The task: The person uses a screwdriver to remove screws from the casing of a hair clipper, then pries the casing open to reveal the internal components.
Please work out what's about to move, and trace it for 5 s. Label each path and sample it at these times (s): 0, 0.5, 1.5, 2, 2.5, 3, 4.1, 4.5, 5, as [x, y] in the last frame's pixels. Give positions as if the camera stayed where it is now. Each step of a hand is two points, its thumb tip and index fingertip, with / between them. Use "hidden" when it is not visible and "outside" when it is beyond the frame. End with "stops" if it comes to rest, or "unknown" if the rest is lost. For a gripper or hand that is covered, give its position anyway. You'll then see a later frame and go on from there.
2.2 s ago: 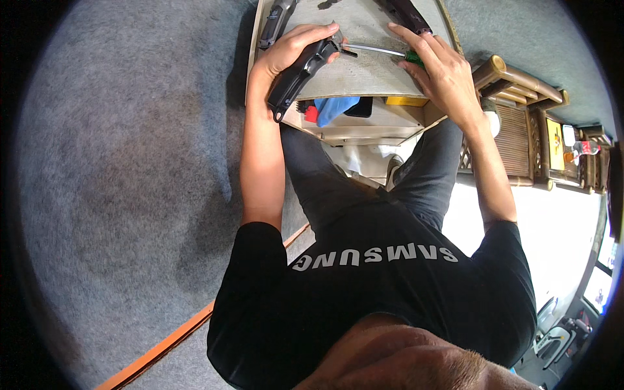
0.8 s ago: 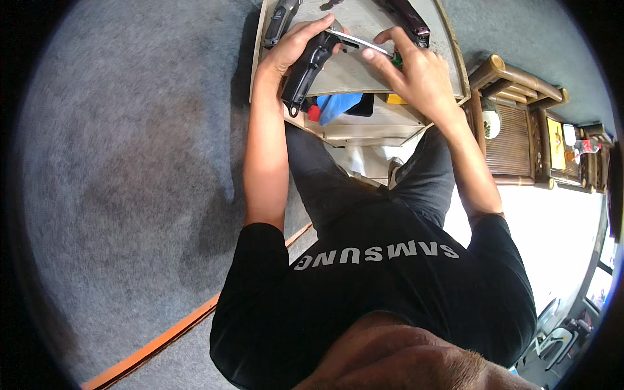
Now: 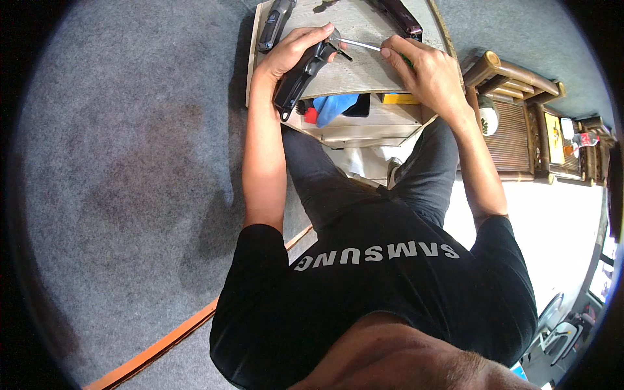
green-handled screwdriver: [390, 53] [391, 53] [385, 44] [382, 42] [396, 53] [392, 55] [376, 50] [395, 50] [397, 45]
right hand: [387, 55]/[391, 51] [388, 56]/[390, 54] [389, 49]/[394, 39] [403, 50]/[371, 32] [401, 63]/[381, 37] [392, 64]/[387, 50] [392, 74]/[375, 47] [403, 56]/[405, 51] [402, 55]/[409, 40]

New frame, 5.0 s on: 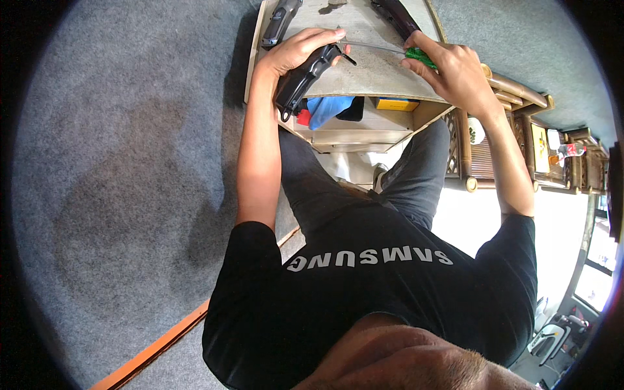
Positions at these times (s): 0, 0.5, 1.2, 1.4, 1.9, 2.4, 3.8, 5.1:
green-handled screwdriver: [402, 52] [401, 52] [399, 52] [399, 52] [391, 68] [379, 42] [363, 70] [356, 29]
metal clipper blade: [341, 38] [341, 37] [341, 38] [342, 37] [342, 35] [342, 33] [340, 36] [341, 24]
left hand: [343, 35]/[349, 54] [342, 33]/[349, 52] [340, 33]/[348, 52] [342, 33]/[350, 52] [339, 29]/[347, 49] [338, 28]/[343, 46] [336, 26]/[343, 35] [327, 21]/[338, 41]
right hand: [406, 61]/[414, 48] [413, 61]/[419, 49] [406, 62]/[415, 46] [406, 65]/[416, 50] [391, 81]/[400, 74] [367, 53]/[373, 51] [339, 80]/[349, 74] [340, 38]/[346, 35]

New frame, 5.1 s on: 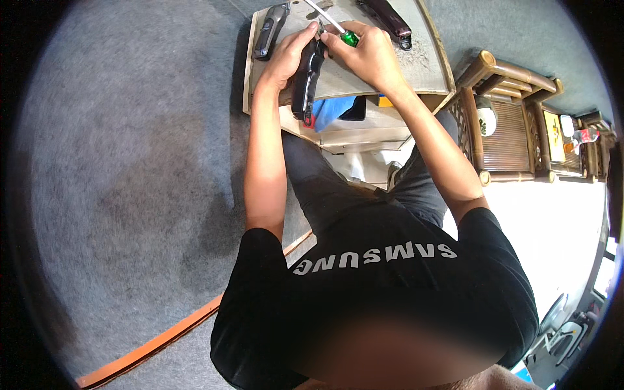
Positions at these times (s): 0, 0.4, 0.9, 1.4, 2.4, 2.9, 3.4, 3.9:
black hair clipper: [308, 76] [307, 79] [302, 76] [305, 95] [310, 96] [309, 95] [313, 95] [317, 91]
green-handled screwdriver: [340, 30] [356, 20] [347, 21] [360, 47] [359, 48] [363, 52] [365, 36] [361, 54]
metal clipper blade: [321, 28] [335, 25] [334, 36] stops
small white plastic piece: hidden [322, 35] [305, 31] [320, 60] [330, 62] [331, 64] [345, 41] [334, 53]
left hand: [313, 26]/[327, 44] [316, 29]/[328, 44] [292, 26]/[321, 35] [307, 47]/[329, 53] [321, 55]/[335, 60] [312, 52]/[327, 56] [312, 79]/[330, 66] [328, 100]/[333, 75]
right hand: [325, 41]/[332, 37] [342, 27]/[354, 29] [339, 33]/[355, 34] [331, 60]/[330, 51] [333, 59]/[331, 53] [338, 65]/[336, 59] [351, 41]/[361, 36] [346, 70]/[340, 71]

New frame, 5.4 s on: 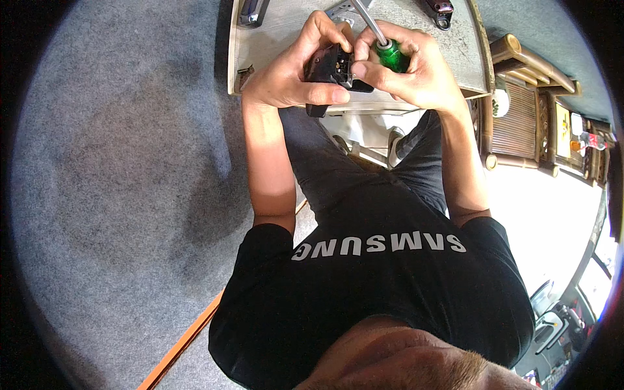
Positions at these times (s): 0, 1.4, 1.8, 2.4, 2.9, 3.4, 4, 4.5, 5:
black hair clipper: [328, 74] [328, 72] [333, 66] [345, 96] [346, 93] [337, 93] [351, 121] [342, 151] [349, 165]
green-handled screwdriver: [383, 43] [401, 16] [379, 34] [394, 52] [390, 48] [384, 53] [398, 41] [391, 35] [389, 33]
left hand: [343, 101]/[340, 46] [347, 95]/[344, 31] [370, 81]/[310, 22] [373, 84]/[310, 79] [378, 82]/[313, 73] [373, 83]/[279, 61] [311, 72]/[343, 66] [280, 95]/[340, 72] [282, 98]/[354, 75]
right hand: [361, 75]/[361, 66] [376, 7]/[376, 13] [352, 48]/[354, 47] [371, 92]/[353, 74] [362, 78]/[352, 73] [368, 88]/[346, 71] [377, 53]/[352, 41] [373, 50]/[350, 36] [372, 46]/[350, 36]

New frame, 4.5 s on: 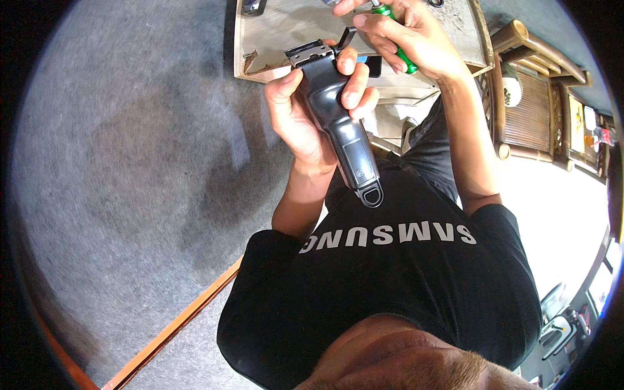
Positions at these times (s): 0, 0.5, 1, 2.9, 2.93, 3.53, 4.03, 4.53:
black hair clipper: [336, 119] [341, 130] [344, 130] [351, 128] [353, 127] [357, 127] [347, 129] [346, 123]
green-handled screwdriver: [381, 12] [379, 10] [402, 33] [445, 105] [446, 105] [443, 88] [434, 98] [435, 114]
left hand: [275, 68]/[330, 45] [275, 69]/[340, 44] [286, 63]/[348, 48] [298, 71]/[341, 43] [302, 72]/[342, 44] [331, 71]/[350, 50] [332, 71]/[351, 53] [337, 75]/[350, 50]
right hand: [364, 26]/[343, 15] [363, 23]/[343, 15] [371, 55]/[352, 29] [445, 132]/[429, 93] [446, 132]/[430, 93] [466, 118]/[440, 79] [456, 122]/[429, 91] [443, 125]/[411, 95]

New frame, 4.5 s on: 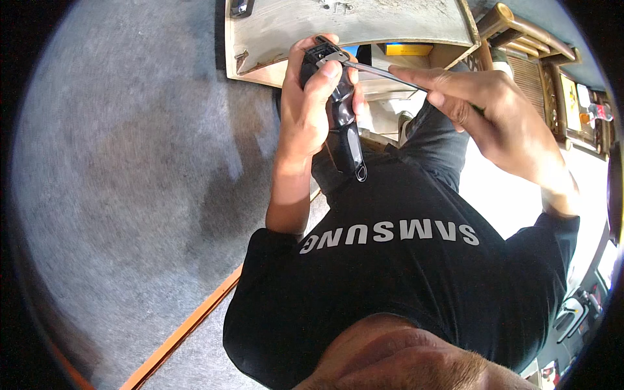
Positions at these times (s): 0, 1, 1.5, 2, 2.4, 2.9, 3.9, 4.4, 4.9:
black hair clipper: [340, 109] [352, 119] [333, 127] [328, 129] [330, 136] [325, 138] [331, 138] [325, 134] [317, 134]
green-handled screwdriver: [427, 91] [453, 52] [443, 79] [442, 81] [437, 84] [430, 74] [431, 95] [433, 78] [425, 126]
left hand: [327, 61]/[338, 39] [315, 52]/[356, 43] [287, 63]/[352, 46] [283, 59]/[358, 49] [297, 55]/[370, 62] [285, 54]/[357, 57] [297, 50]/[359, 61] [288, 56]/[357, 59] [280, 90]/[353, 82]
right hand: [436, 100]/[401, 74] [447, 77]/[432, 65] [442, 95]/[433, 71] [440, 96]/[428, 76] [439, 92]/[428, 79] [437, 81]/[426, 65] [432, 92]/[430, 120] [429, 85]/[429, 66] [441, 142]/[414, 120]

